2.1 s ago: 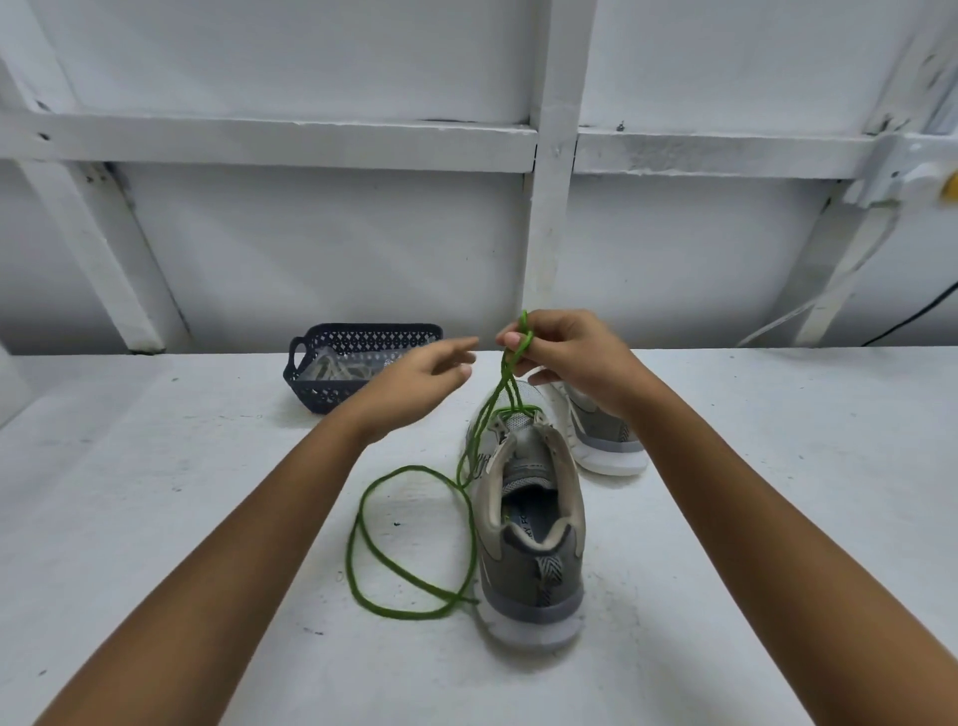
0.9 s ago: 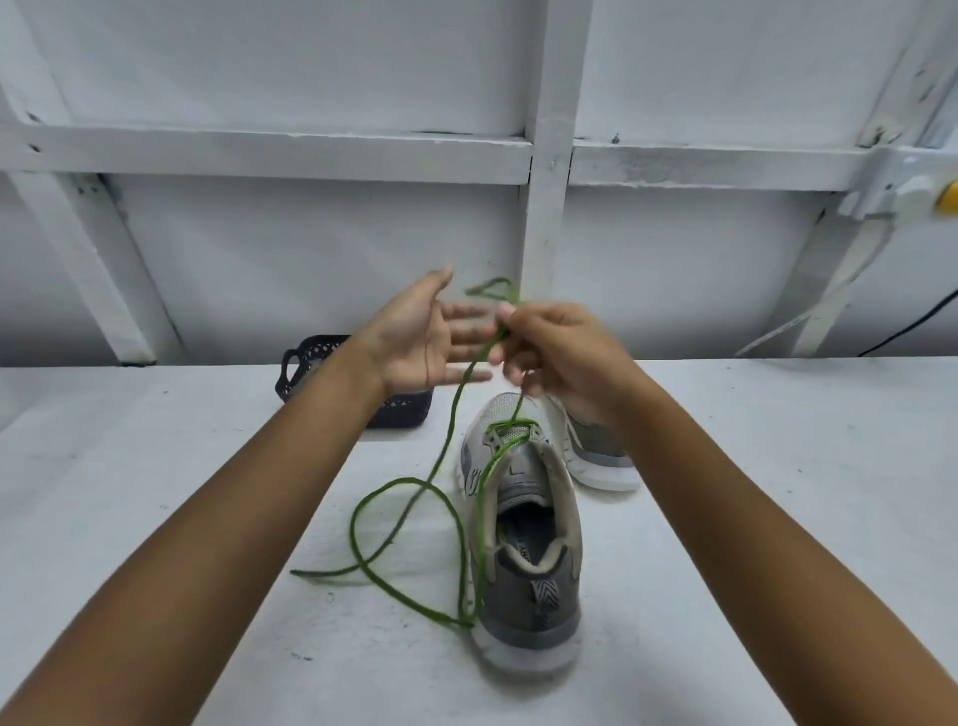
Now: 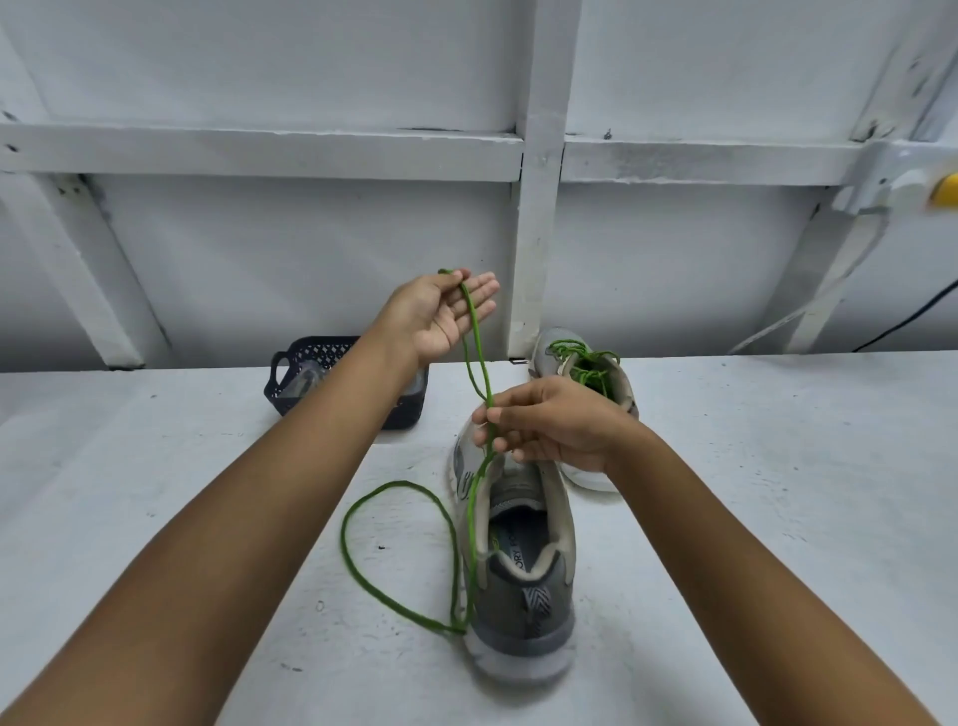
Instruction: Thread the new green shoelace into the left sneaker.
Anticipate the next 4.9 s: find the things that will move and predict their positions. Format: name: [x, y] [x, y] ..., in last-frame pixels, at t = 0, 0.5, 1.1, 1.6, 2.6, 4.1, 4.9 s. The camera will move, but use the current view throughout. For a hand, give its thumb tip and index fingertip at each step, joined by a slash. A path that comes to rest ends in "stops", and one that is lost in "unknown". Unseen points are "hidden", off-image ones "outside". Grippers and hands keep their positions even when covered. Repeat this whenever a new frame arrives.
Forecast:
green shoelace: [482, 457] [485, 460] [475, 490] [475, 497] [481, 465] [483, 461] [481, 477]
left hand: [465, 280]/[478, 276] [506, 376]/[505, 384] [516, 438]/[524, 432] [521, 443]/[528, 447] [458, 388]/[463, 404] [475, 399]/[474, 420] [496, 433]/[508, 435]
right hand: [486, 415]/[473, 423] [555, 397]/[550, 388] [549, 420]/[542, 413] [530, 427]/[530, 439] [549, 422]/[553, 429] [542, 429]/[549, 428] [519, 460]/[521, 435]

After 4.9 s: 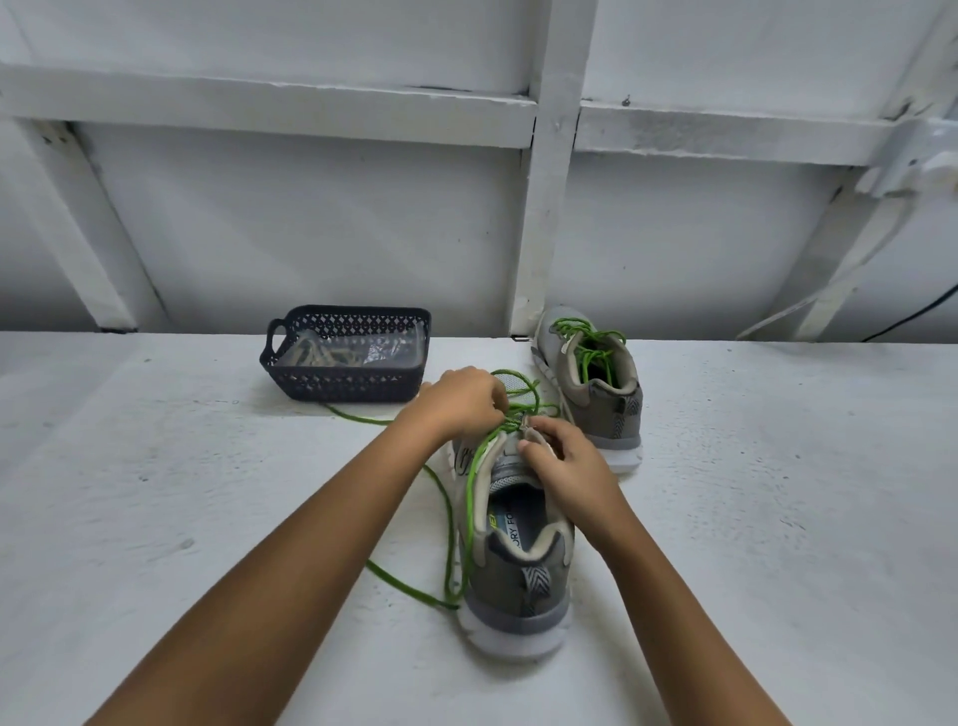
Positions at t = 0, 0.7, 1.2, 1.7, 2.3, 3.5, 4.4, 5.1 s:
green shoelace: [479, 454] [472, 449] [470, 466] [448, 465] [457, 489] [454, 490] [450, 510] [453, 516]
left hand: [496, 410]/[508, 413] [443, 340]/[439, 354] [504, 417]/[499, 420] [458, 362]/[449, 365] [505, 413]/[504, 418] [487, 416]/[494, 424] [493, 412]/[488, 439] [508, 454]/[522, 445]
right hand: [519, 438]/[522, 413] [525, 436]/[519, 421] [524, 437]/[519, 423] [526, 436]/[522, 423] [527, 437]/[523, 424] [532, 436]/[511, 438] [533, 428]/[520, 427] [559, 428]/[540, 411]

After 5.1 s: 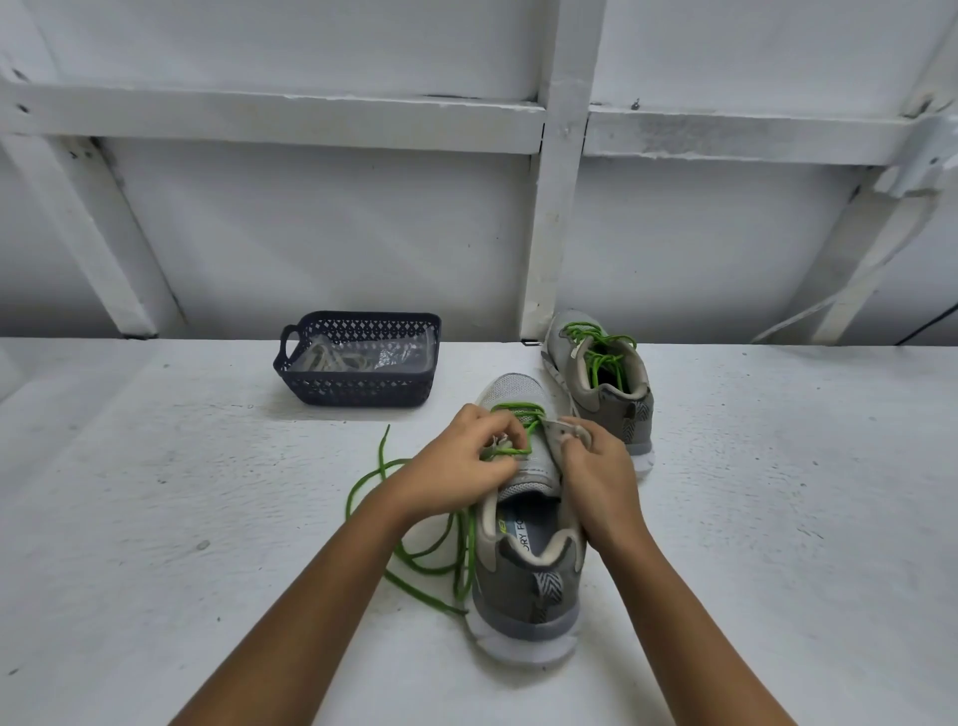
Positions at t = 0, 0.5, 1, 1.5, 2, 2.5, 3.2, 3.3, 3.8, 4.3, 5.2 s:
green shoelace: [461, 521] [465, 488] [463, 497] [445, 464] [440, 451] [426, 446] [424, 445] [428, 446] [460, 417] [467, 497] [484, 493]
left hand: [517, 459]/[530, 451] [491, 409]/[498, 410] [472, 465]/[472, 474] [465, 339]/[480, 332] [468, 318]/[485, 300] [462, 294]/[459, 295] [482, 352]/[500, 367] [483, 363]/[501, 380] [451, 433]/[469, 432] [460, 381]/[460, 375] [479, 404]/[481, 421]
right hand: [568, 433]/[549, 417] [575, 437]/[554, 420] [552, 437]/[536, 419] [475, 432]/[472, 437] [463, 347]/[483, 385] [460, 352]/[452, 377] [477, 329]/[476, 356] [501, 309]/[496, 324] [575, 259]/[564, 265] [464, 405]/[472, 423] [507, 423]/[497, 421]

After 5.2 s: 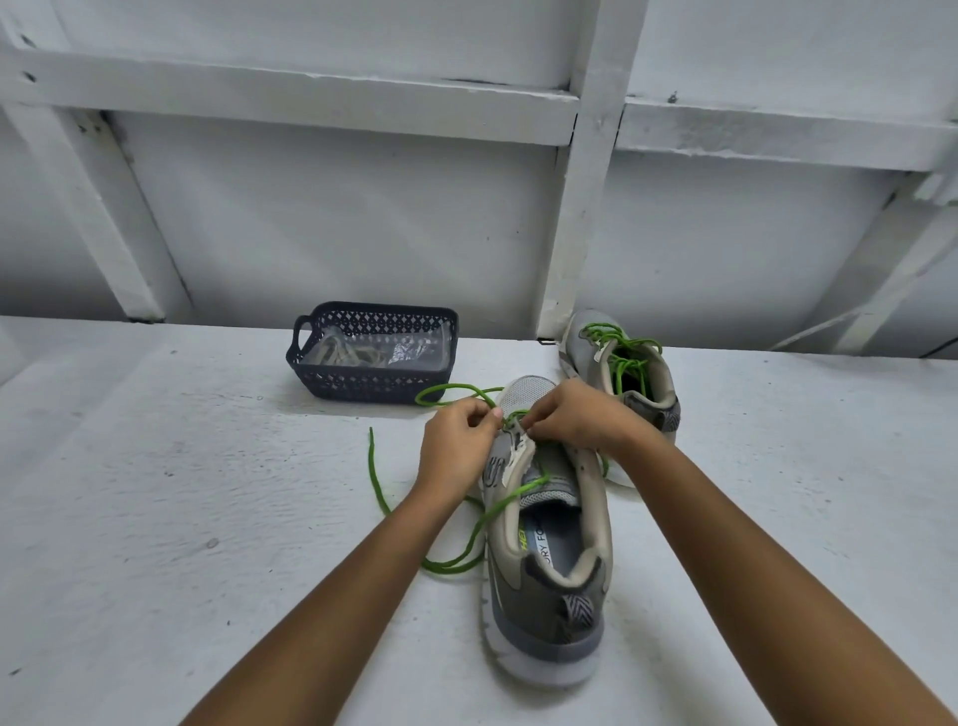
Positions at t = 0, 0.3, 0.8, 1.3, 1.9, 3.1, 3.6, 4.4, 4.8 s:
green shoelace: [501, 498] [502, 498] [504, 495] [532, 428] [550, 456] [529, 441] stops
left hand: [498, 406]/[500, 424] [500, 406]/[505, 424] [523, 401]/[501, 454] [505, 446]/[502, 411] [502, 448]/[502, 418] [501, 449]/[505, 416] [500, 449]/[516, 432] [508, 448]/[512, 415] [507, 452]/[517, 426]
right hand: [528, 427]/[516, 423] [526, 429]/[514, 421] [521, 429]/[516, 436] [557, 386]/[555, 396] [599, 393]/[592, 431] [552, 336]/[547, 338] [513, 372]/[512, 379] [568, 417]/[583, 435] [532, 416]/[561, 433]

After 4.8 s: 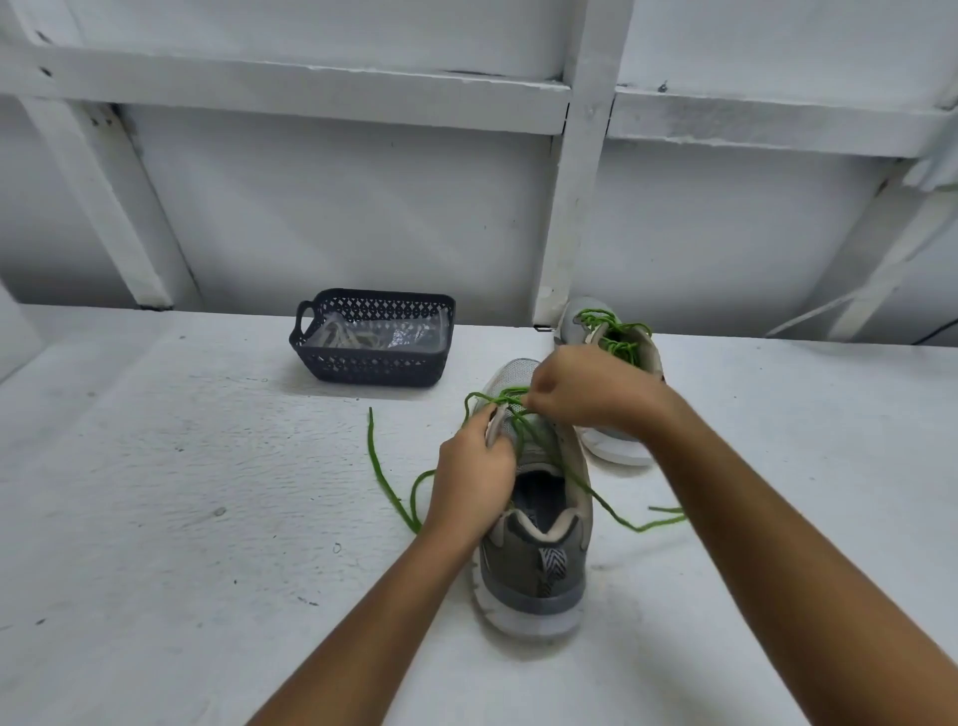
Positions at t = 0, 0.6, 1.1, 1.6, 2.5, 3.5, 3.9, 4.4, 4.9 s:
green shoelace: [519, 419] [534, 434] [556, 479] [575, 485] [568, 402] [518, 404] [520, 401] [535, 392] [528, 394]
left hand: [498, 426]/[508, 403] [501, 423]/[503, 394] [500, 428]/[509, 405] [500, 426]/[504, 402] [611, 419]/[587, 432] [507, 295]/[522, 306] [476, 262]/[486, 269] [572, 399]/[538, 424] [547, 416]/[538, 396]
right hand: [522, 392]/[550, 409] [562, 434]/[570, 448] [515, 400]/[522, 401] [528, 437]/[546, 444] [562, 282]/[552, 262] [533, 351]/[524, 369] [555, 380]/[534, 379] [573, 389]/[561, 382] [557, 397]/[564, 392]

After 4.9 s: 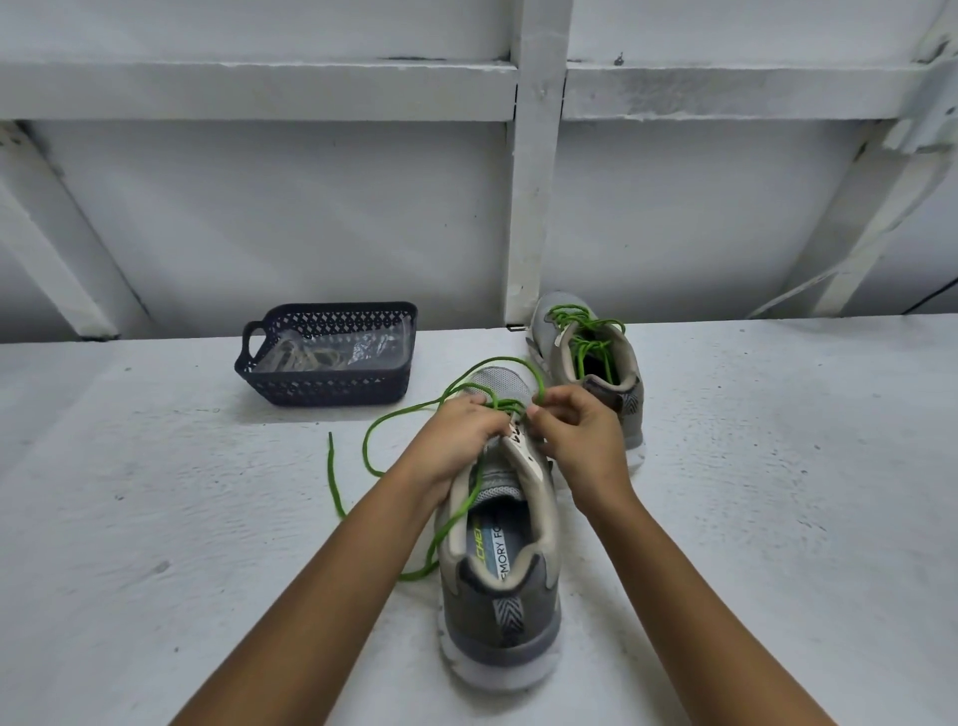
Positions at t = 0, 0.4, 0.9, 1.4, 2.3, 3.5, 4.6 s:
green shoelace: [494, 409] [498, 410] [499, 415] [456, 428] [476, 421] [441, 426] [472, 526]
left hand: [515, 431]/[505, 410] [517, 426]/[509, 435] [479, 416]/[489, 432] [304, 358]/[328, 363] [447, 388]/[448, 401] [435, 425]/[435, 431] [474, 524]/[446, 495]
right hand: [526, 408]/[531, 403] [518, 419]/[522, 424] [523, 411]/[535, 417] [534, 409]/[539, 415] [518, 415]/[525, 419] [523, 419]/[539, 418] [506, 452]/[499, 460]

